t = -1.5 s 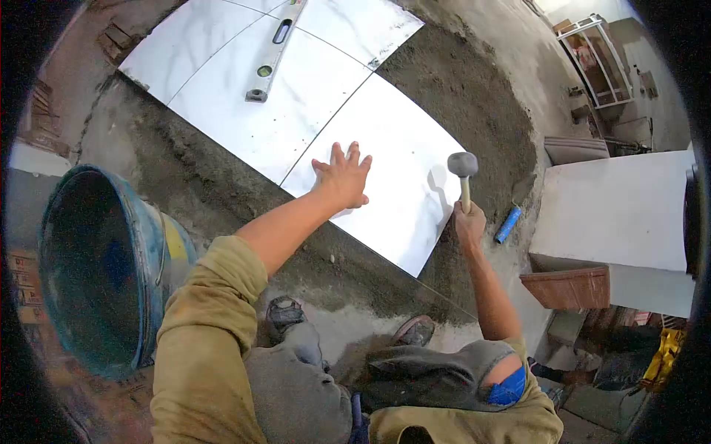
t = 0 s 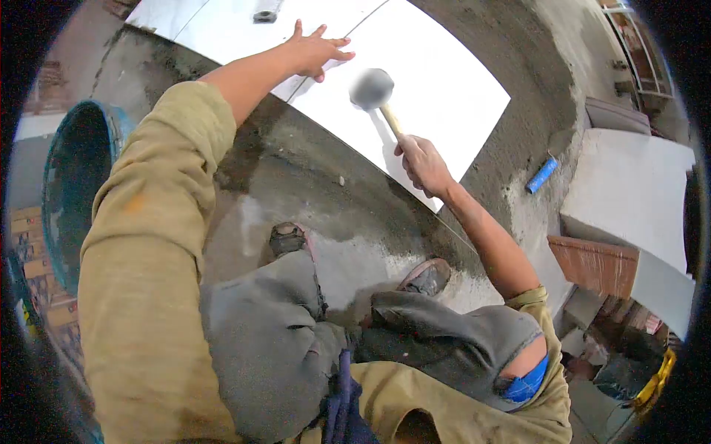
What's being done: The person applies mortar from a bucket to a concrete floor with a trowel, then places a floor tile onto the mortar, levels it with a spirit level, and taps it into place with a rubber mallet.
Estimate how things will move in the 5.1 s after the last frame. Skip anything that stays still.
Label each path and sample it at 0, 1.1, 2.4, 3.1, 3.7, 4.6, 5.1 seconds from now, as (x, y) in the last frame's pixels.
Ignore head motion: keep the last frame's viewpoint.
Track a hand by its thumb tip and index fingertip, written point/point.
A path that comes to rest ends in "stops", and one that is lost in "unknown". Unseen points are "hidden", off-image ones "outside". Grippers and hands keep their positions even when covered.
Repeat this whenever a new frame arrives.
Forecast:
rubber mallet with wooden handle: (386, 109) (453, 173) (426, 145) (464, 192) stops
left hand: (313, 76)/(353, 56) (346, 98)/(384, 66) (352, 101)/(375, 56) (400, 128)/(405, 76) (405, 130)/(432, 95) (415, 142)/(429, 92) (411, 140)/(429, 91)
right hand: (406, 140)/(402, 158) (461, 198)/(452, 210) (439, 173)/(431, 190) (458, 224)/(460, 228) (465, 222)/(457, 233) stops

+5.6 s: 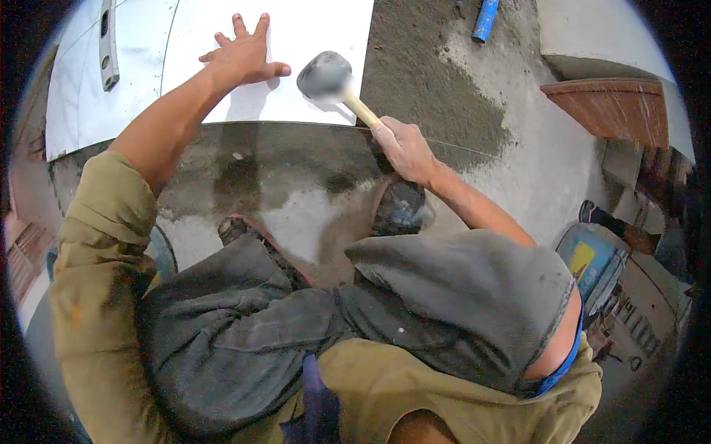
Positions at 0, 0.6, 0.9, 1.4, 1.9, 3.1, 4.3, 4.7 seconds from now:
rubber mallet with wooden handle: (350, 100) (349, 91) (355, 84) (359, 70) (362, 63) (126, 75) (138, 89) (140, 94)
left hand: (282, 68)/(265, 16) (284, 69)/(264, 15) (272, 75)/(253, 35) (148, 117)/(135, 115) (134, 120)/(118, 109) (138, 116)/(111, 101) unknown
right hand: (375, 126)/(382, 139) (379, 123)/(386, 134) (383, 108)/(392, 120) (388, 92)/(411, 112) (395, 84)/(423, 99) (146, 80)/(173, 87) (153, 92)/(182, 99) (155, 93)/(181, 100)

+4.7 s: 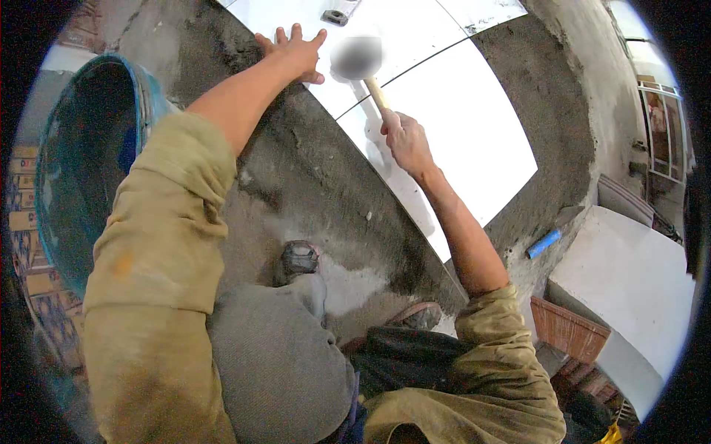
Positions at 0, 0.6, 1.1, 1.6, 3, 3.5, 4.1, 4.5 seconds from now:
rubber mallet with wooden handle: (371, 84) (391, 73) (398, 73) (374, 76) (346, 46) (348, 62) (362, 57) (414, 55)
right hand: (389, 108)/(388, 135) (406, 102)/(398, 119) (409, 98)/(403, 115) (390, 107)/(389, 122) (363, 83)/(361, 93) (364, 95)/(366, 100) (375, 90)/(371, 107) (420, 82)/(415, 95)

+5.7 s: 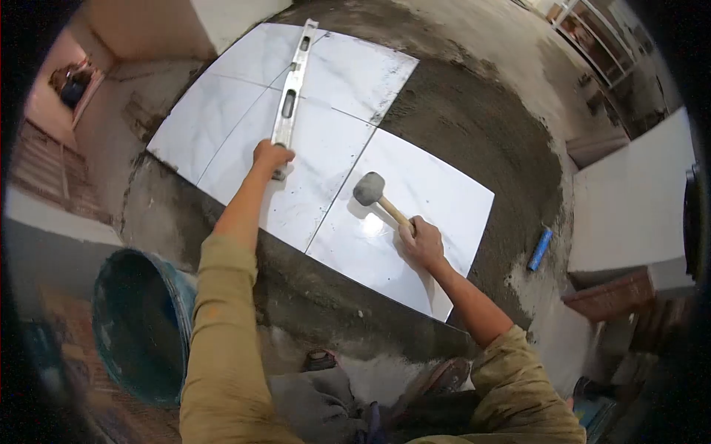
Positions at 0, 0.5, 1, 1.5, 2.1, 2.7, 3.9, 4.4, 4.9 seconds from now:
rubber mallet with wooden handle: (384, 203) (389, 207) (391, 204) (393, 205) (392, 203) (388, 202) (371, 95) stops
silver spirit level: (294, 78) (364, 105) (376, 116) (379, 119) (376, 117) (323, 100) (316, 101) stops
left hand: (292, 158)/(276, 149) (304, 206)/(295, 191) (315, 217)/(310, 201) (327, 214)/(315, 203) (331, 198)/(320, 196) (279, 167)/(268, 159) (354, 134)/(343, 116) stops
right hand: (403, 227)/(411, 228) (408, 231)/(414, 233) (408, 229)/(416, 233) (410, 229)/(415, 231) (408, 230)/(415, 231) (406, 228)/(415, 233) (375, 113)/(381, 120) (382, 112)/(388, 116) (379, 112)/(386, 118)

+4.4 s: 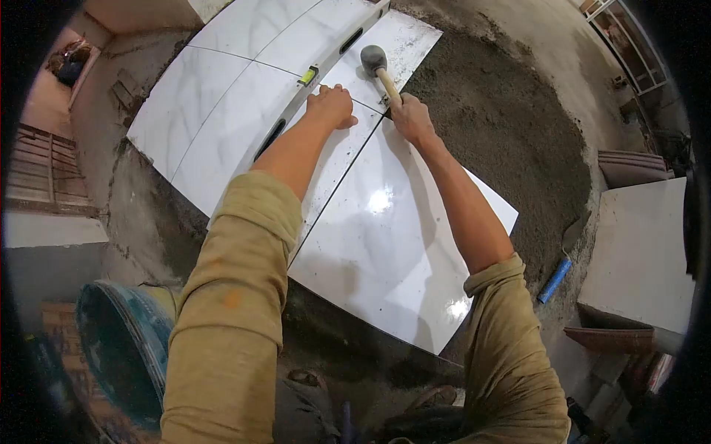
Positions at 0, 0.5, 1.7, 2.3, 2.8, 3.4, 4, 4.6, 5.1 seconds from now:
rubber mallet with wooden handle: (383, 77) (379, 73) (366, 76) (373, 73) (424, 200) (427, 210) (431, 213) (429, 209) (424, 213)
silver spirit level: (307, 79) (307, 79) (307, 79) (307, 79) (307, 79) (328, 87) (365, 103) (375, 106) (367, 101)
left hand: (351, 123)/(340, 98) (352, 121)/(341, 99) (354, 123)/(342, 100) (349, 122)/(343, 103) (350, 125)/(348, 105) (282, 164)/(278, 134) (322, 186)/(316, 150) (322, 189)/(322, 198) (312, 186)/(316, 194)
right hand: (391, 98)/(399, 104) (387, 98)/(397, 105) (375, 93)/(383, 101) (382, 89)/(386, 97) (411, 233)/(416, 246) (415, 246)/(420, 247) stops

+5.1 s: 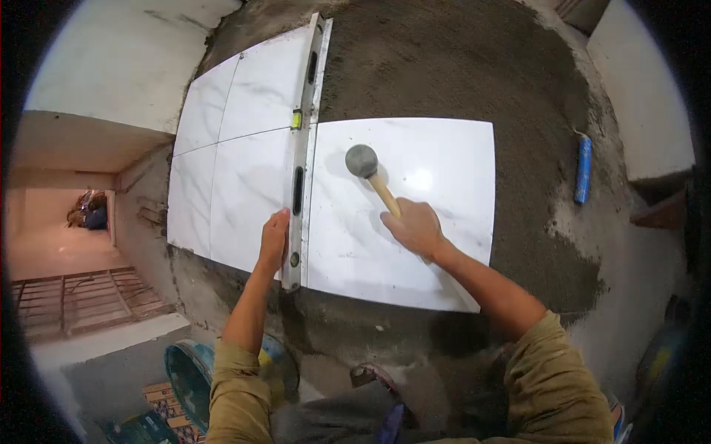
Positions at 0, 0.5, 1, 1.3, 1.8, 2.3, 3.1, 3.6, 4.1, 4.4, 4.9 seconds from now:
silver spirit level: (299, 122) (298, 124) (299, 123) (250, 120) (196, 162) (202, 149) (211, 142) stops
left hand: (286, 212)/(296, 215) (281, 208)/(297, 214) (308, 218)/(291, 208) (252, 203)/(240, 197) (209, 223)/(201, 220) (206, 211)/(199, 207) (213, 200)/(199, 185) (215, 204)/(196, 187) (246, 196)/(234, 183) (247, 222)/(247, 216) (204, 250)/(198, 246)

